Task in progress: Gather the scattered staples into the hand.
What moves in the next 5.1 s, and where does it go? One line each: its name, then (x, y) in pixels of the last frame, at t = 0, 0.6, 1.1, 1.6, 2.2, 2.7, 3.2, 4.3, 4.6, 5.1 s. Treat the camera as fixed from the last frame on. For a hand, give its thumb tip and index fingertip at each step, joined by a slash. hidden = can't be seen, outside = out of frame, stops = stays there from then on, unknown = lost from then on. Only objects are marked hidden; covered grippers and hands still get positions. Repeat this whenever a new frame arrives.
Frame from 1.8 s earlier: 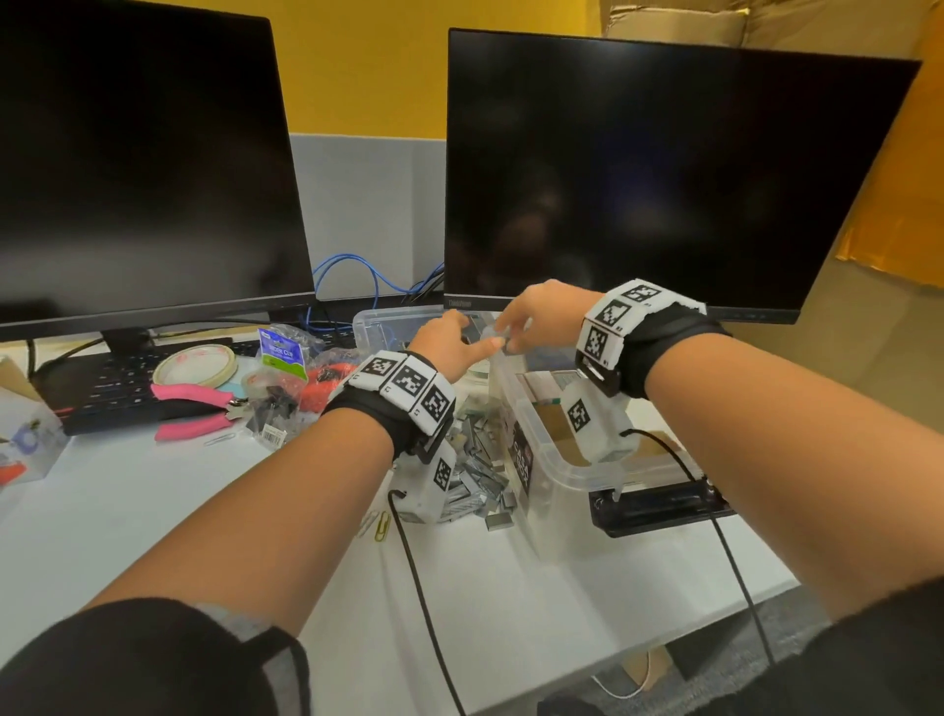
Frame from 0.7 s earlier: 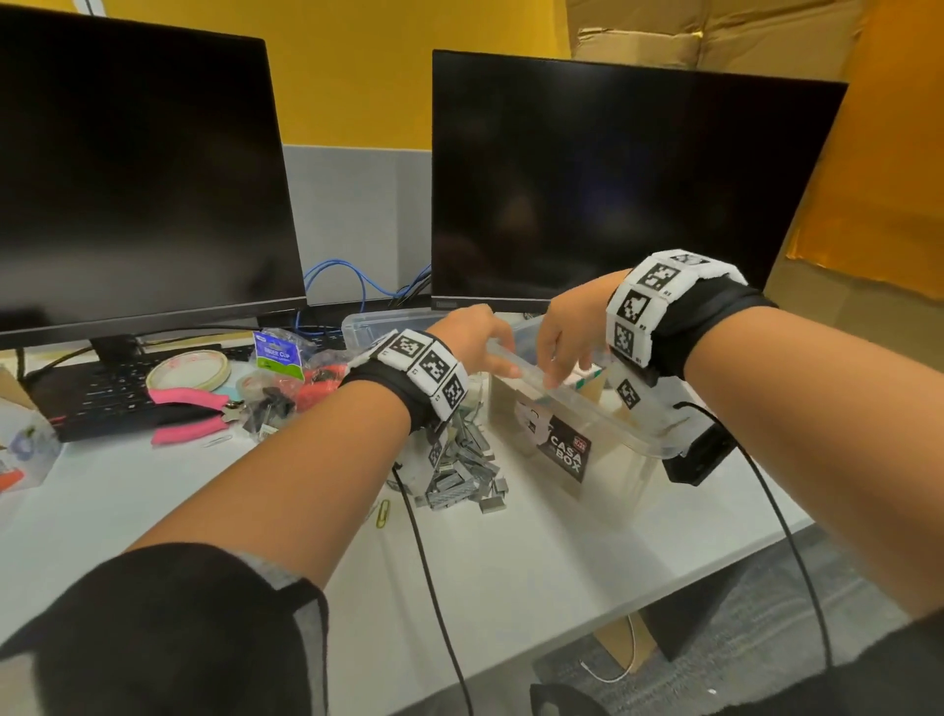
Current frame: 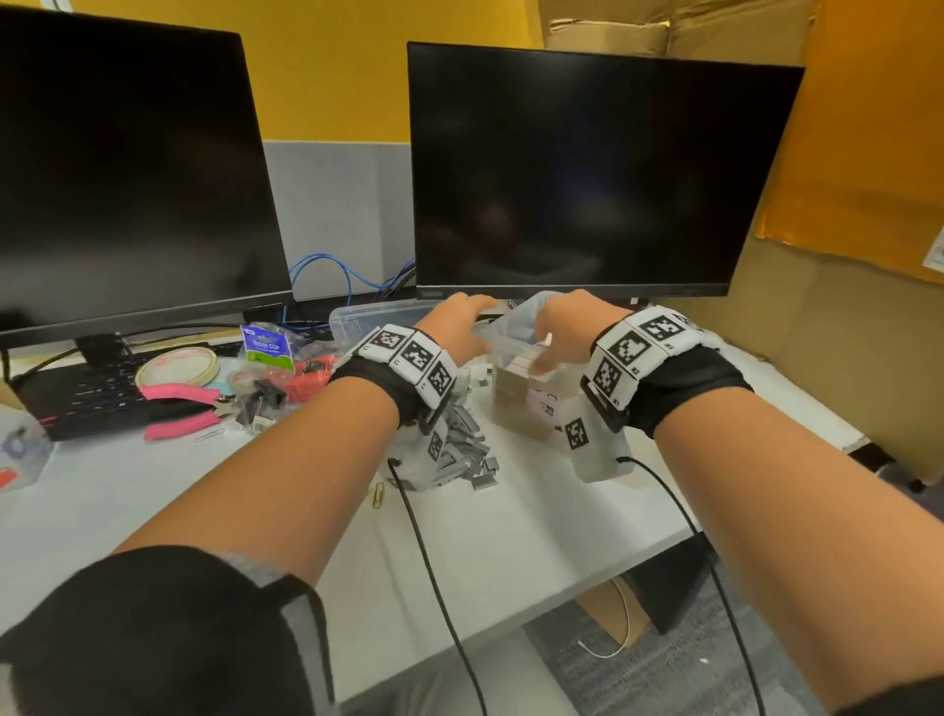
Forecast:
clear plastic storage box: (553, 376) (613, 372) stops
clip packet with green label: hidden (423, 363) (412, 372) (333, 325) (342, 333) (349, 339) (359, 351) (362, 369) stops
bunch of coloured paper clips: hidden (310, 511) (310, 511) (310, 511) (310, 511) (310, 511) (310, 511) (329, 510) (334, 508) (347, 501)
pile of loose staple strips: (465, 446) (465, 446) (465, 446) (410, 438) (425, 431) (415, 431) (409, 432) (404, 464) (408, 468) (415, 471)
left hand: (488, 344)/(494, 306) (414, 403)/(423, 351) (390, 390)/(398, 354) (317, 335)/(317, 328) (325, 347)/(324, 316) (329, 348)/(330, 319) (342, 339)/(317, 296) (363, 482)/(341, 464) (377, 482)/(363, 440) (394, 488)/(373, 434)
right hand: (529, 362)/(547, 346) (445, 380)/(457, 357) (438, 384)/(462, 352) (416, 394)/(413, 396) (448, 382)/(460, 383) (409, 379)/(453, 381) (401, 396)/(426, 404) (400, 428)/(387, 425) (405, 442)/(402, 443) (415, 451)/(393, 457)

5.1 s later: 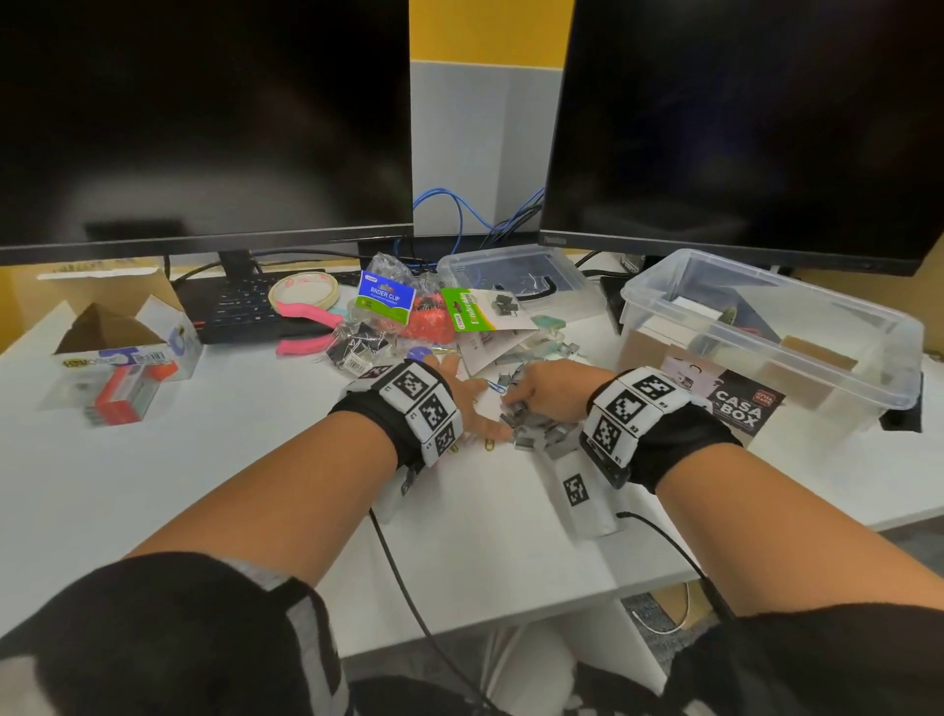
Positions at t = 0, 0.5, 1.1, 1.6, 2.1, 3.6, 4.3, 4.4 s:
bunch of coloured paper clips: (454, 440) (441, 442) (354, 400) stops
pile of loose staple strips: (540, 422) (531, 413) (547, 400) (528, 395) stops
stack of silver staple strips: hidden hidden hidden hidden hidden (518, 362) (506, 329) (507, 330)
left hand: (506, 435)/(483, 379) (482, 424)/(441, 374) (523, 341)/(537, 330) (522, 332)/(532, 312) (497, 329)/(515, 315) (503, 317)/(527, 319) (491, 319)/(515, 318) (492, 322)/(516, 321)
right hand: (530, 402)/(503, 404) (506, 435)/(523, 381) (562, 368)/(558, 345) (558, 373)/(548, 366) (543, 375)/(533, 361) (526, 370)/(524, 356) (531, 371)/(534, 364) (536, 377)/(534, 367)

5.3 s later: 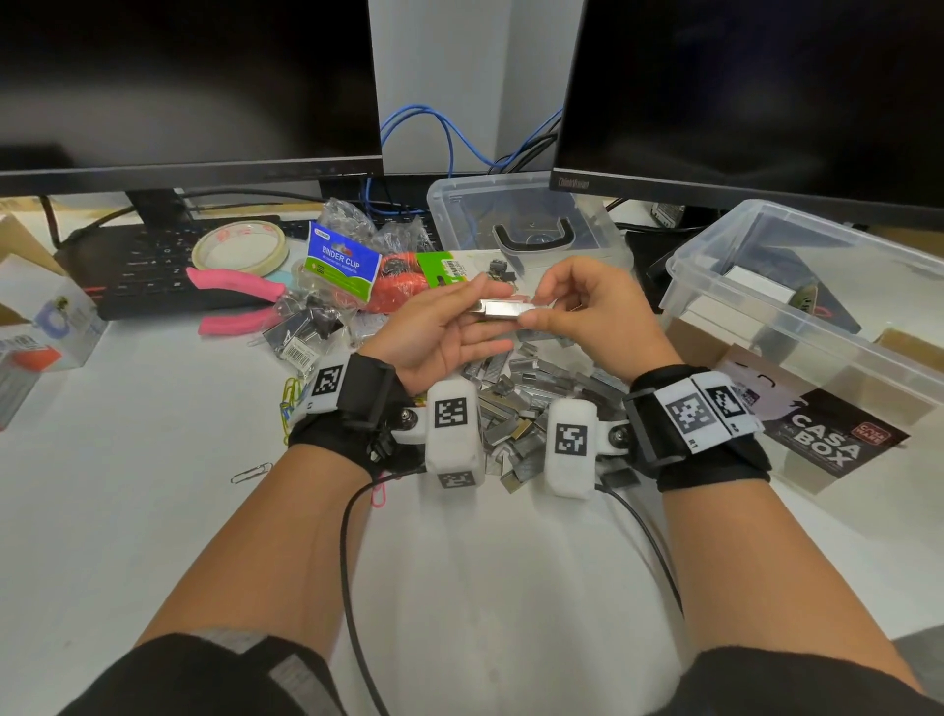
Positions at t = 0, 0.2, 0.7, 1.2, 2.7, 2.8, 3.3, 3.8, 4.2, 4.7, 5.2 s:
stack of silver staple strips: (501, 309) (495, 303) (498, 292) (495, 281) (497, 293) (502, 296) (490, 287) (490, 292) stops
left hand: (484, 283)/(513, 290) (492, 303)/(509, 289) (478, 287)/(505, 280) (477, 279)/(499, 269) (483, 292)/(504, 278) (487, 292)/(508, 280) (482, 293)/(499, 271) (484, 296)/(501, 275) (485, 299)/(502, 276) stops
right hand: (517, 315)/(535, 295) (508, 303)/(526, 302) (517, 361)/(505, 348) (538, 299)/(529, 289) (528, 306)/(524, 312) (535, 297)/(529, 301) (504, 308)/(533, 323) (492, 395)/(496, 394) (493, 414)/(494, 404) (492, 407)/(493, 393) (517, 336)/(519, 327)

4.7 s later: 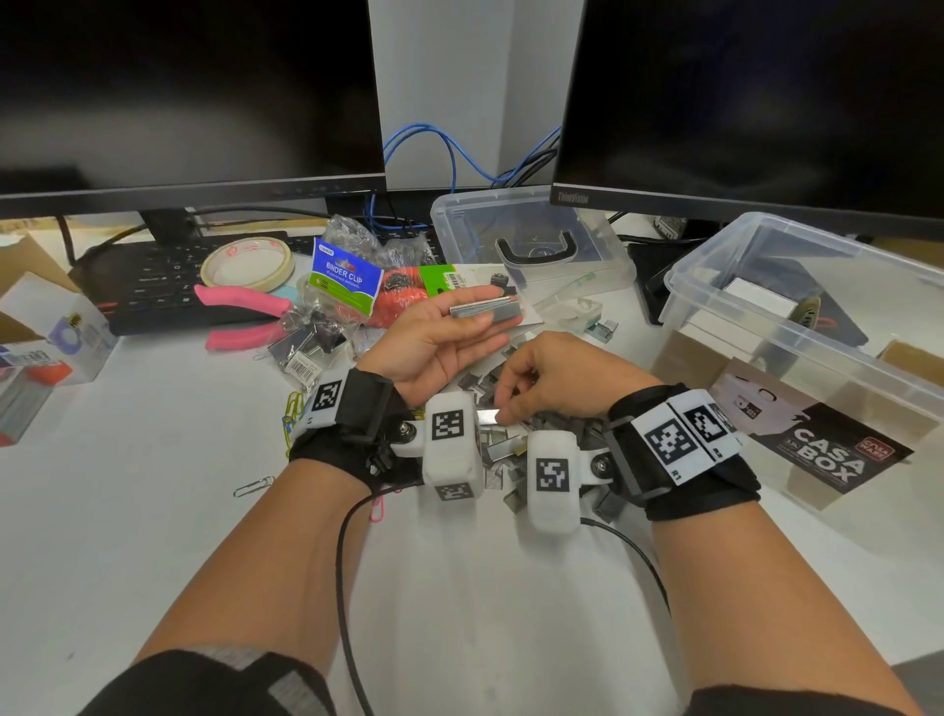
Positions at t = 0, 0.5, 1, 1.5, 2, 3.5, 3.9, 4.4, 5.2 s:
stack of silver staple strips: (487, 309) (488, 311) (502, 317) (502, 316) (501, 317) (498, 328) (512, 320) (510, 326) (505, 340)
left hand: (486, 320)/(502, 290) (485, 318)/(502, 295) (490, 317)/(509, 302) (486, 313)/(507, 299) (488, 316)/(508, 301) (495, 316)/(519, 311) (495, 308)/(521, 306) (487, 313)/(516, 313) (500, 316)/(525, 319)
right hand: (492, 420)/(493, 406) (517, 349)/(518, 340) (527, 303)/(543, 309) (535, 375)/(527, 370) (514, 402)/(519, 385) (497, 324)/(535, 280) (593, 345)/(583, 357) (595, 394)/(611, 378) (538, 333)/(537, 323)

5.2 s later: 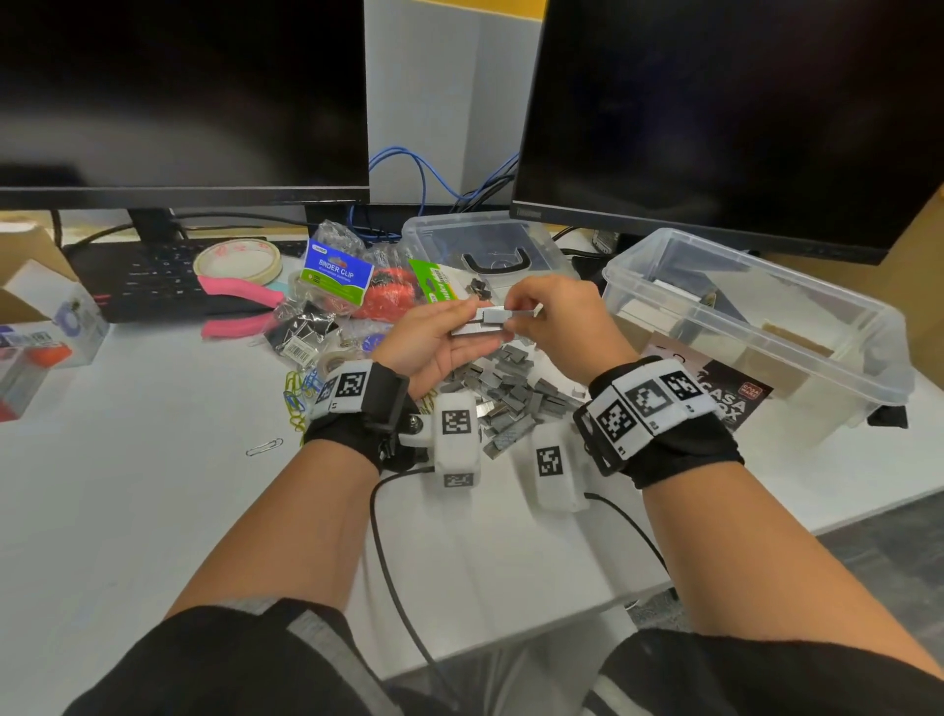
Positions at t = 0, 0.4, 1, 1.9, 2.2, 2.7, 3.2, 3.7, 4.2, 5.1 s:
stack of silver staple strips: (481, 322) (482, 329) (478, 331) (477, 328) (488, 332) (473, 325) (466, 318) (467, 319) (462, 324) (459, 322)
left hand: (476, 302)/(496, 305) (484, 318)/(493, 314) (480, 320)/(489, 317) (473, 310)/(493, 309) (483, 322)/(497, 316) (467, 305)/(487, 312) (451, 298)/(475, 305) (453, 300)/(473, 307) (459, 303)/(484, 306) (452, 296)/(473, 305)
right hand: (508, 315)/(506, 307) (499, 327)/(511, 301) (519, 418)/(519, 412) (504, 331)/(508, 320) (514, 311)/(520, 309) (563, 374)/(575, 388) (553, 371)/(541, 360) (545, 327)/(532, 331) (472, 292)/(464, 283) (506, 331)/(506, 329)

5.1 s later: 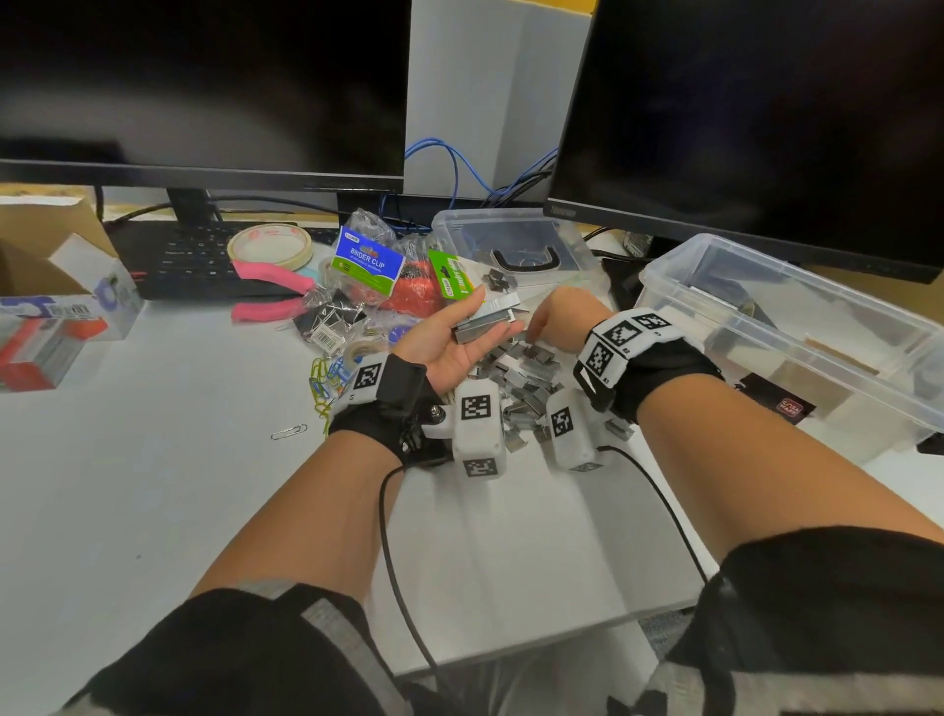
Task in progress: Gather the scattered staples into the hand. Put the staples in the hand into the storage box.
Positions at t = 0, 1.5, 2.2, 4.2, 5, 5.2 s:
stack of silver staple strips: (487, 319) (484, 321) (490, 324) (795, 239) hidden hidden
left hand: (482, 292)/(502, 302) (482, 294)/(497, 304) (492, 294)/(514, 299) (832, 211)/(817, 225) (759, 206)/(711, 234) (759, 206)/(714, 233)
right hand: (532, 330)/(533, 329) (541, 328)/(534, 313) (503, 296)/(507, 291) (818, 232)/(791, 225) (749, 302)/(762, 294) (749, 300)/(754, 292)

